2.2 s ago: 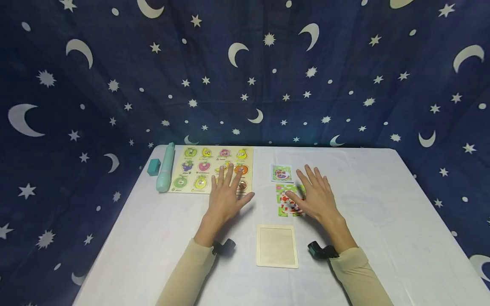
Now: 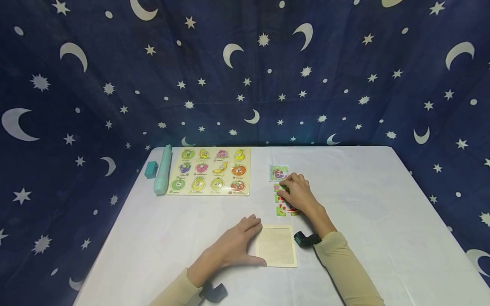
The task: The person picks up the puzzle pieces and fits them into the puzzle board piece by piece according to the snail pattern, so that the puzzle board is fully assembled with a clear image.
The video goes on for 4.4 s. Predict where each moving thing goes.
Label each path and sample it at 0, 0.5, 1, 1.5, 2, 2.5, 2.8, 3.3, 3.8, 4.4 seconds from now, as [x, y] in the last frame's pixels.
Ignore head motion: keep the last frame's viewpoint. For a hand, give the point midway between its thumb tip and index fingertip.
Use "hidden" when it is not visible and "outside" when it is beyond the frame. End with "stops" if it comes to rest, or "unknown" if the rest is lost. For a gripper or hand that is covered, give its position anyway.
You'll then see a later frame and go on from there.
green and pink corner puzzle piece: [279, 189] [279, 189] [279, 189] [278, 187] [276, 186] [269, 200] [268, 210] [264, 225] stops
right hand: [280, 188] [280, 188] [280, 187] [281, 186] [280, 185] [272, 199] [271, 209] [270, 225] stops

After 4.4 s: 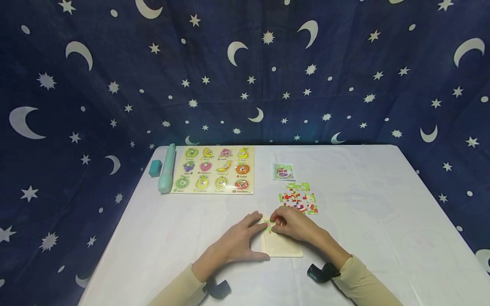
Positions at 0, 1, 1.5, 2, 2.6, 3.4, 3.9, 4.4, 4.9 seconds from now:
green edge puzzle piece with red tab: [293, 187] [293, 187] [293, 187] [293, 187] [293, 186] [292, 186] [289, 196] [283, 211] [277, 224]
right hand: [274, 228] [290, 195] [295, 187] [298, 187] [298, 187] [299, 185] [295, 195] [289, 209] [284, 222]

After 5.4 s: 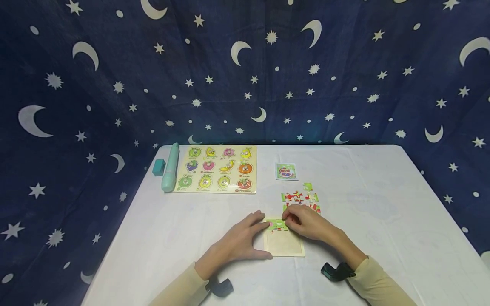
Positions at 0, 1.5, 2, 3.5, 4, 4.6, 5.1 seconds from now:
right hand: [287, 223] [288, 216] [297, 201] [309, 188] [310, 188] [312, 184] [314, 183]

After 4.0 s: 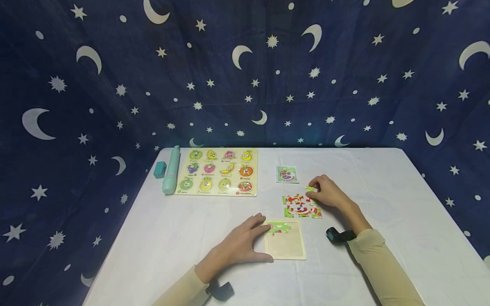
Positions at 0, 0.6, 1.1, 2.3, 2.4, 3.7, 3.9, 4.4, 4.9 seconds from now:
green corner puzzle piece: [311, 189] [311, 186] [311, 186] [305, 196] [302, 198] [292, 226] stops
right hand: [311, 191] [313, 187] [315, 185] [308, 195] [306, 198] [298, 226] [296, 227] stops

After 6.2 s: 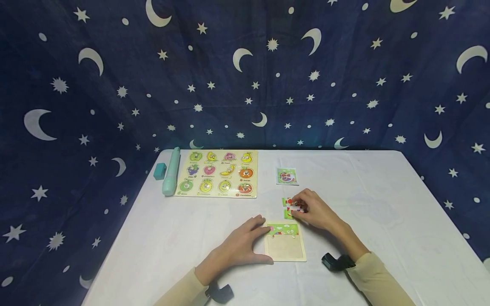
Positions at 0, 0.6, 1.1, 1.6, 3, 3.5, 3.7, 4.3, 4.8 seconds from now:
green and red edge puzzle piece: [287, 202] [287, 202] [287, 202] [289, 201] [284, 214] [278, 229] [276, 235] [273, 239] [273, 240]
right hand: [294, 210] [293, 202] [292, 203] [292, 202] [290, 213] [284, 228] [281, 233] [277, 238] [275, 241]

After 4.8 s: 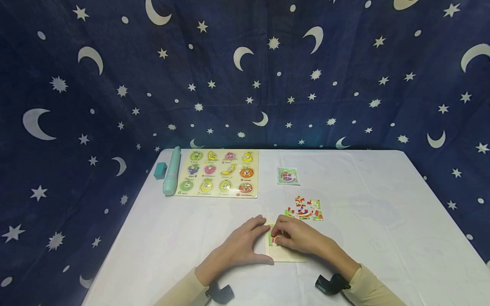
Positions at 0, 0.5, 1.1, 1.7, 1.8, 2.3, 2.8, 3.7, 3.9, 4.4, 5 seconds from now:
right hand: [276, 241] [275, 242] [276, 238] [287, 225] [289, 222] [299, 212] [301, 205] [303, 201] [303, 201] [305, 199] [302, 204]

